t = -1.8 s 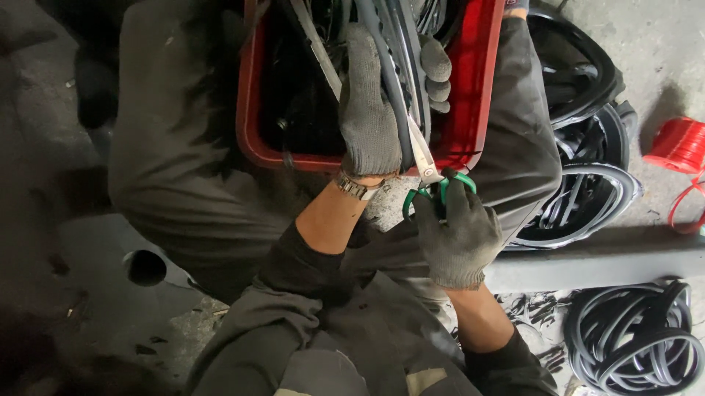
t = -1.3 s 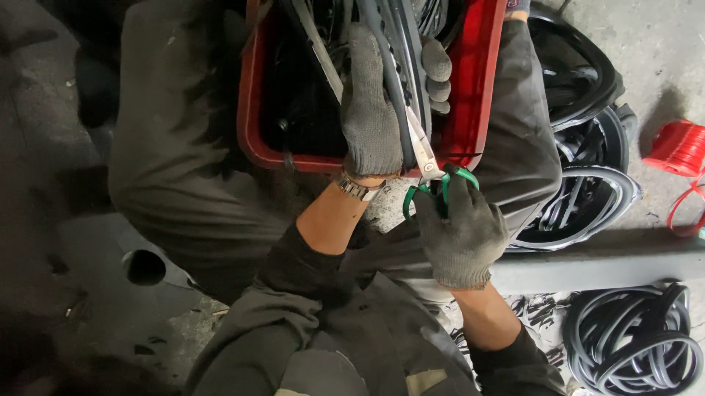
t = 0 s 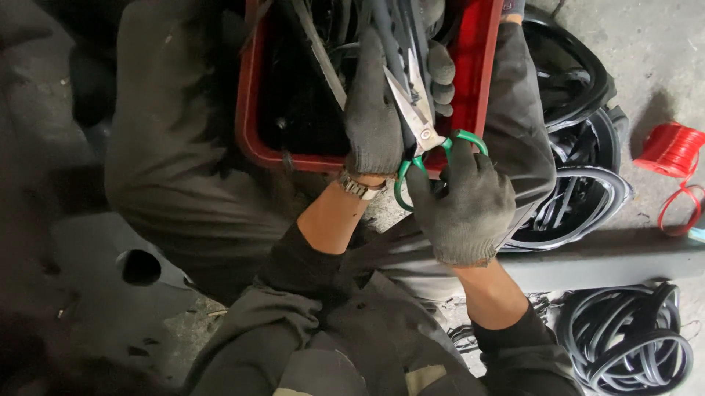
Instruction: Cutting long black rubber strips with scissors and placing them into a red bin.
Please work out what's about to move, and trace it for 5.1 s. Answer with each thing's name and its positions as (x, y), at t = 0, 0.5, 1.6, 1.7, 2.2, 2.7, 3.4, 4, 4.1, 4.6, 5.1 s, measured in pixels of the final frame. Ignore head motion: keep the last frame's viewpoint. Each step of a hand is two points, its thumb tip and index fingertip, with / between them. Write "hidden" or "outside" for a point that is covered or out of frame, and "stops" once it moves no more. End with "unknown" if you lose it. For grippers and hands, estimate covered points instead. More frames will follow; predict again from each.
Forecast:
green-handled scissors: (426, 136) (435, 136) (434, 125) (435, 125) (451, 118) (467, 118) (438, 146) (430, 136) (431, 134) (438, 134) (435, 120)
long black rubber strip loop: (405, 61) (412, 61) (411, 51) (411, 50) (414, 56) (434, 34) (430, 33) (416, 40) (415, 38) (414, 42) (419, 37)
left hand: (366, 41)/(431, 47) (382, 67)/(419, 63) (387, 81)/(426, 56) (386, 77)/(427, 53) (385, 52)/(433, 46) outside (415, 13)/outside (381, 9)/(435, 30) (383, 17)/(421, 31) (378, 5)/(441, 45) (389, 25)/(439, 29)
right hand: (412, 167)/(454, 138) (420, 166)/(460, 141) (418, 156)/(461, 143) (419, 156)/(461, 152) (443, 155)/(478, 133) (461, 154)/(494, 126) (421, 166)/(460, 151) (411, 161)/(446, 155) (415, 160)/(445, 154) (424, 159)/(459, 145) (420, 149)/(460, 131)

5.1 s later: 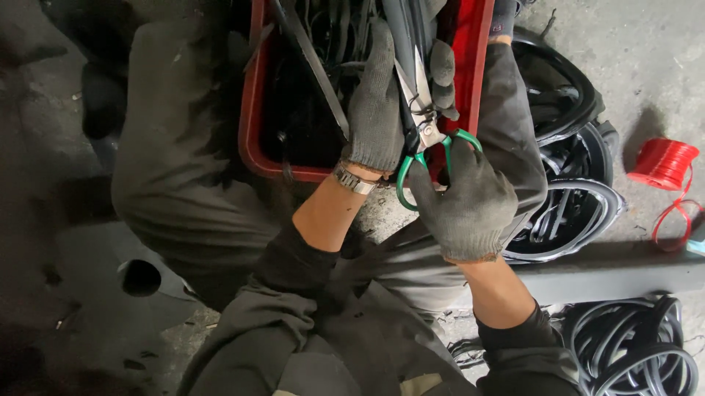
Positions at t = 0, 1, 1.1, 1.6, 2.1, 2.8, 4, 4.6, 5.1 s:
green-handled scissors: (427, 132) (483, 129) (467, 154) (427, 155) (445, 167) (432, 181) (449, 151) (430, 163) (442, 143)
long black rubber strip loop: (411, 57) (417, 70) (418, 68) (317, 82) (474, 95) (443, 63) (452, 74) (438, 70) (436, 72)
left hand: (383, 46)/(429, 51) (388, 50)/(438, 58) (386, 65)/(431, 66) (350, 112)/(333, 58) (481, 26)/outside (436, 33)/outside (447, 52)/(438, 17) (427, 50)/(420, 16) (427, 72)/(416, 34)
right hand: (414, 159)/(451, 141) (490, 147)/(459, 155) (473, 155)/(457, 161) (423, 174)/(426, 164) (439, 191)/(432, 180) (427, 197)/(441, 177) (442, 172)/(454, 160) (418, 182)/(440, 166) (430, 168)/(445, 161)

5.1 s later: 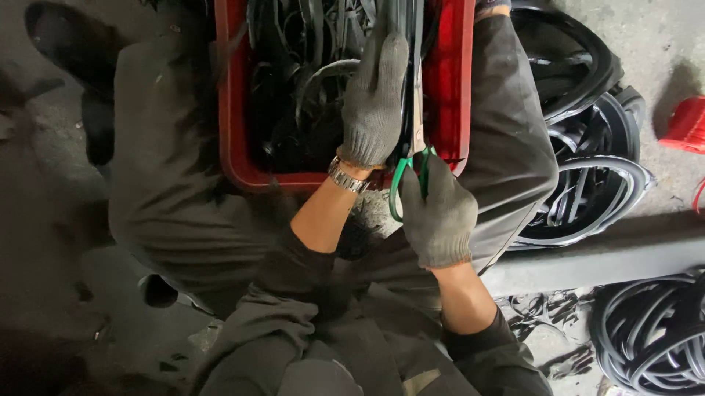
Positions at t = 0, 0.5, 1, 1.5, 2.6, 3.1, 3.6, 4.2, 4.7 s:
green-handled scissors: (418, 141) (425, 113) (460, 40) (446, 130) (398, 177) (391, 173) (402, 133) (424, 64) (416, 141)
long black rubber strip loop: (410, 64) (412, 60) (424, 66) (419, 58) (365, 63) (371, 63) (380, 63) (392, 56) (371, 55)
left hand: (399, 65)/(383, 27) (394, 57)/(386, 24) (414, 100)/(406, 61) outside (359, 86)/(331, 46) (361, 83)/(340, 51) (379, 86)/(361, 54) (383, 100)/(366, 47) outside
right hand: (407, 169)/(423, 160) (416, 142)/(427, 137) (462, 68)/(451, 78) (443, 158)/(427, 167) (397, 200)/(405, 180) (383, 197)/(403, 176) (395, 163)/(406, 155) (419, 102)/(423, 92) (413, 169)/(406, 159)

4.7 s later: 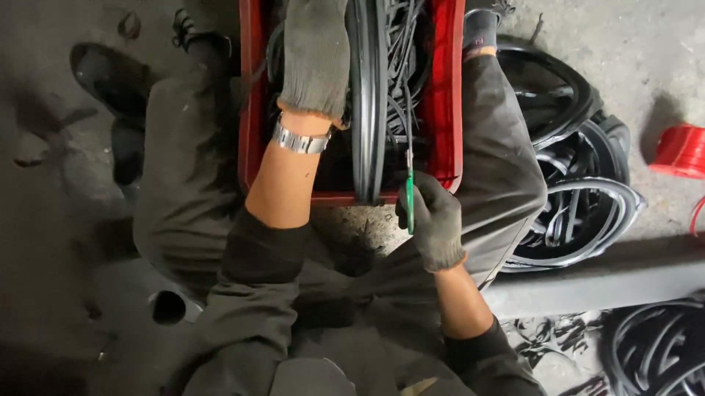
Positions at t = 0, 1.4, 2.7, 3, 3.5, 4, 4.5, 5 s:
green-handled scissors: (410, 162) (388, 186) (423, 131) (409, 170) (425, 182) (395, 184) (393, 172) (410, 122)
long black rubber strip loop: (368, 88) (372, 106) (400, 105) (380, 105) (411, 100) (381, 106) (383, 102) (403, 94)
left hand: (338, 38)/(352, 20) (354, 85)/(341, 54) (377, 88)/(374, 61) (362, 48)/(363, 46) (401, 56)/(424, 14) (370, 59)/(370, 30) (378, 62)/(369, 35) (400, 70)/(388, 36)
right hand: (408, 186)/(402, 179) (380, 211)/(397, 190) (421, 158)/(414, 143) (390, 204)/(392, 185) (423, 204)/(413, 186) (390, 207)/(403, 186) (388, 194)/(401, 180) (405, 147)/(410, 147)

